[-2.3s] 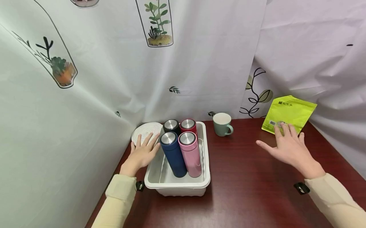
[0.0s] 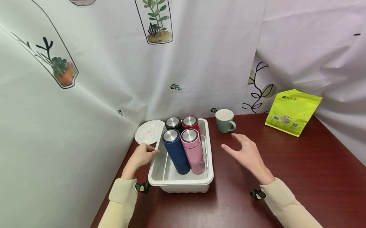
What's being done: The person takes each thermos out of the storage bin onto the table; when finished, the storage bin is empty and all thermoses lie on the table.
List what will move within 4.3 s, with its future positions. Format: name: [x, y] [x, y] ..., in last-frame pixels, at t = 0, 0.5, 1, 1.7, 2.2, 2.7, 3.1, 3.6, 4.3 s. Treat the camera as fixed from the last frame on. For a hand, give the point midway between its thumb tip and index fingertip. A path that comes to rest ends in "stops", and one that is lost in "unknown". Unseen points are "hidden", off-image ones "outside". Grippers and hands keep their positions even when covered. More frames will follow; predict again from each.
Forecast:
pink thermos: [193, 151] [193, 151] [193, 151] [194, 151] [194, 153] [195, 151] [195, 148] [195, 145] [199, 136]
right hand: [226, 141] [211, 143] [197, 145] [191, 148] [191, 148] [192, 147] [192, 144] [193, 142] [198, 133]

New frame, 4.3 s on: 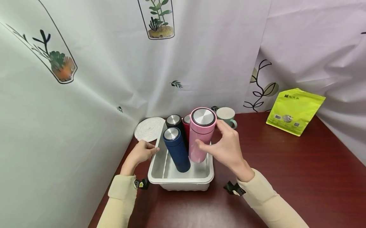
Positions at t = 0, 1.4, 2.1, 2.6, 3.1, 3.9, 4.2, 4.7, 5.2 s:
pink thermos: [201, 135] [228, 128] [229, 130] [230, 131] stops
right hand: [200, 132] [228, 125] [229, 125] [230, 126] [233, 126] [232, 125] [234, 124] [244, 123] [244, 126]

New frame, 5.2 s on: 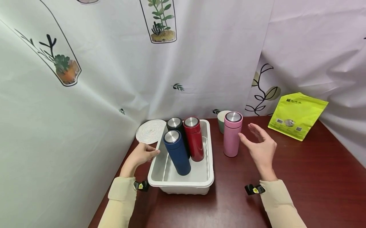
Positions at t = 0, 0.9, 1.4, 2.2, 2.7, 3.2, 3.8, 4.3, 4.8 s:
right hand: [245, 130] [222, 136] [208, 133] [196, 131] [191, 132] [190, 132] [191, 132] stops

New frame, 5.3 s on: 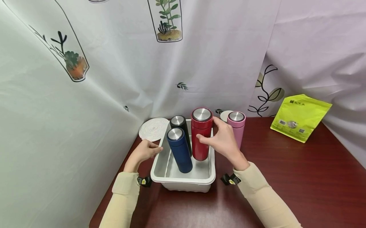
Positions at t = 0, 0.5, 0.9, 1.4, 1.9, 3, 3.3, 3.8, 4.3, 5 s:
red thermos: [201, 134] [205, 131] [214, 127] [228, 128] [239, 131] [254, 139] [258, 138] [261, 135] stops
right hand: [199, 129] [203, 126] [212, 123] [226, 122] [238, 126] [254, 135] [257, 133] [261, 130] [265, 127] [267, 126]

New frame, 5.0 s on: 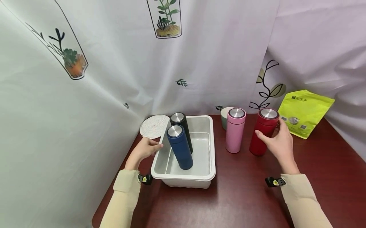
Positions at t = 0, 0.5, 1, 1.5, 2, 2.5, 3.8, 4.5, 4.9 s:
red thermos: [264, 132] [255, 133] stops
right hand: [268, 123] [273, 131] [258, 134] [238, 133] [216, 137] [205, 136] [179, 145] stops

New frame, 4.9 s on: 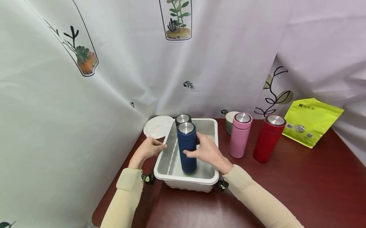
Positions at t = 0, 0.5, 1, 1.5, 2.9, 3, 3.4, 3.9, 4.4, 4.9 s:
blue thermos: [188, 148] [191, 142] [195, 136] [202, 134] [248, 133] [250, 134] [258, 139] [266, 143] [277, 147] [286, 148]
right hand: [184, 146] [188, 141] [192, 137] [199, 134] [248, 135] [250, 135] [259, 138] [268, 143] [278, 147] [288, 147]

